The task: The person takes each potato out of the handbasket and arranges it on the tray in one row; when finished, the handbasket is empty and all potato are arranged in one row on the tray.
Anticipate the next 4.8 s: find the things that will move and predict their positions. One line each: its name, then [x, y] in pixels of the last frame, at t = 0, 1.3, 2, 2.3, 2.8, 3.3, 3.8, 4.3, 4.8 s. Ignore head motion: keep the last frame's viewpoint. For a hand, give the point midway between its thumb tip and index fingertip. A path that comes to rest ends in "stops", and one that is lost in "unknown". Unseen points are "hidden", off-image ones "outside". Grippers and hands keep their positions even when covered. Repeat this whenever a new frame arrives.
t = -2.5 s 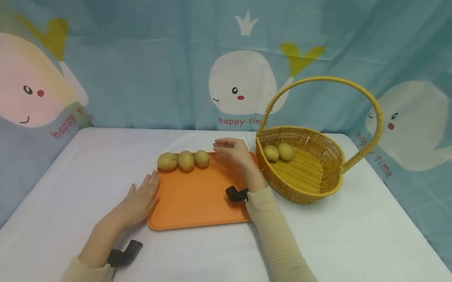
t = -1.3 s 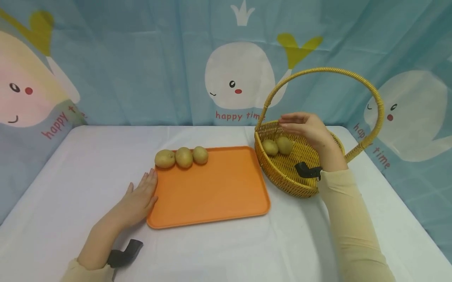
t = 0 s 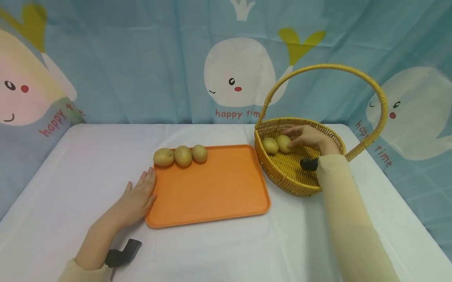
yellow potato: [284, 143] [284, 132] [283, 124] [280, 122] [266, 120] [249, 126] [220, 138] [217, 150] [217, 157]
right hand: [281, 139] [282, 129] [280, 122] [276, 120] [263, 118] [245, 124] [217, 136] [211, 148] [213, 154]

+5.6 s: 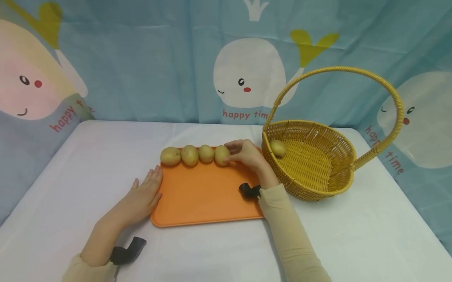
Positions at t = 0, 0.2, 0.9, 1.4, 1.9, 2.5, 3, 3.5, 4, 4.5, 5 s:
right hand: [219, 154] [220, 153] [221, 148] [223, 138] [236, 123] [263, 114] [278, 117] [284, 122] [282, 128] [276, 137] [273, 143]

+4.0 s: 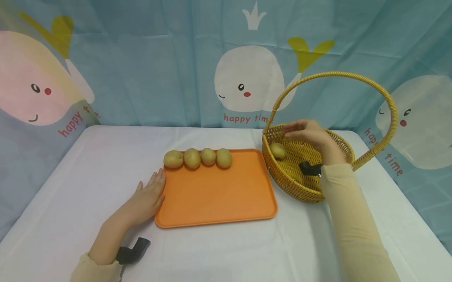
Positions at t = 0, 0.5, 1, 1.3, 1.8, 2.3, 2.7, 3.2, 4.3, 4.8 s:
yellow potato: [278, 150] [278, 150] [278, 150] [277, 150] [277, 150] [277, 148] [278, 143] [277, 139] [251, 140] [238, 143]
right hand: [281, 131] [276, 140] [273, 146] [272, 148] [272, 148] [273, 146] [274, 140] [273, 137] [246, 139] [233, 142]

